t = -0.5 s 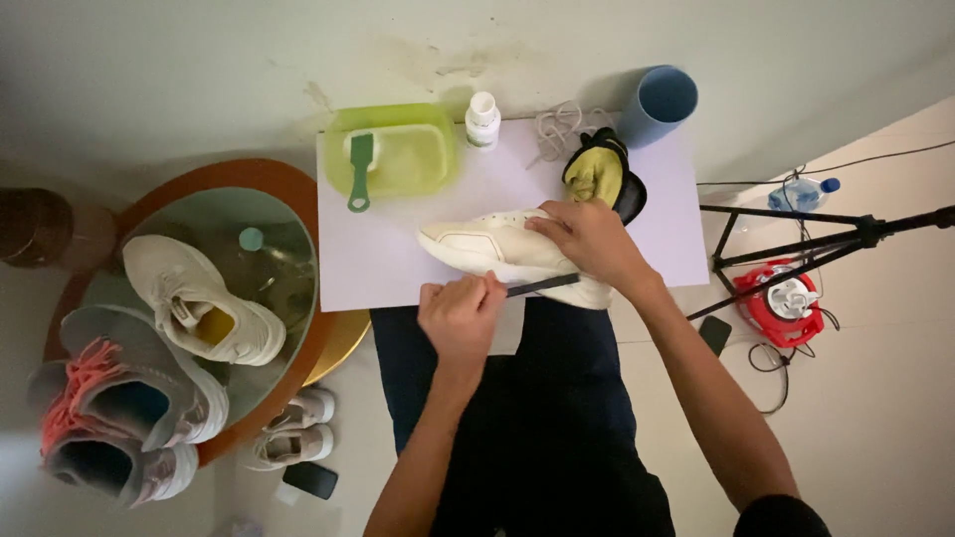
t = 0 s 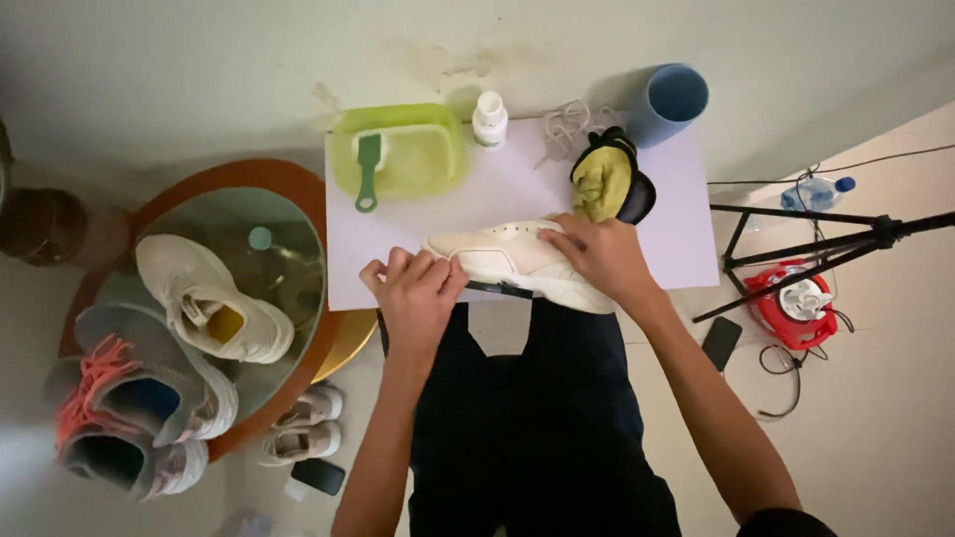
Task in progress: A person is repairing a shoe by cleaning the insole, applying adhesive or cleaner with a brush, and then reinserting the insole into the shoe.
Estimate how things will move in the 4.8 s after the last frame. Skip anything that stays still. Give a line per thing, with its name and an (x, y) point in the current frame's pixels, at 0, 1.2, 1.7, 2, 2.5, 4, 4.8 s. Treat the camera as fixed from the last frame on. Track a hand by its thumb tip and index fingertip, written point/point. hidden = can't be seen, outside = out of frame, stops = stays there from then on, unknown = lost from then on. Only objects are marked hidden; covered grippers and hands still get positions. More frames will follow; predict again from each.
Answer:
white sneaker without laces: (519, 260) (521, 260) (518, 260) (517, 259) (517, 261) (492, 242) (493, 239)
black toothbrush: (486, 286) (388, 249) (409, 266) (490, 283) (511, 290) (372, 153) (399, 161)
left hand: (452, 256)/(445, 287) (346, 237)/(350, 273) (373, 252)/(376, 282) (469, 264)/(461, 285) (478, 267)/(475, 300) (343, 177)/(344, 172) (376, 184)/(383, 173)
right hand: (546, 233)/(551, 225) (550, 235)/(554, 231) (550, 234)/(553, 230) (552, 235)/(555, 232) (552, 239)/(554, 235) (511, 208)/(522, 212) (513, 204)/(529, 213)

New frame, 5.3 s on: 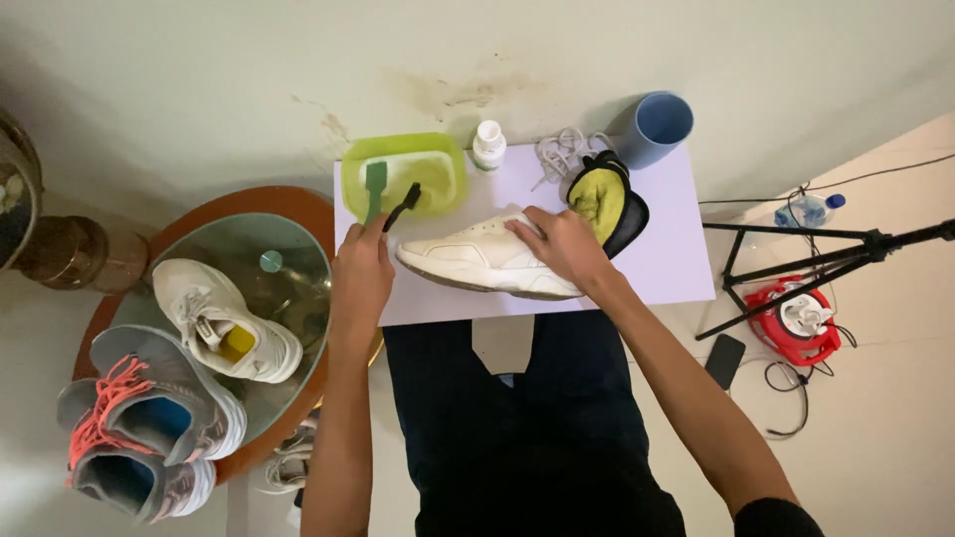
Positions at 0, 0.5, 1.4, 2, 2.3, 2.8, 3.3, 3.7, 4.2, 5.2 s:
black toothbrush: (395, 213) (420, 239) (420, 268) (424, 291) (438, 282) (409, 263) (445, 285) (436, 267) (471, 290) (464, 276)
left hand: (378, 239)/(387, 215) (395, 249)/(401, 248) (404, 269)/(389, 284) (407, 284)/(400, 307) (419, 273)/(402, 292) (391, 262)/(377, 281) (432, 278)/(410, 293) (422, 260)/(402, 272) (456, 280)/(438, 287) (451, 269)/(430, 279)

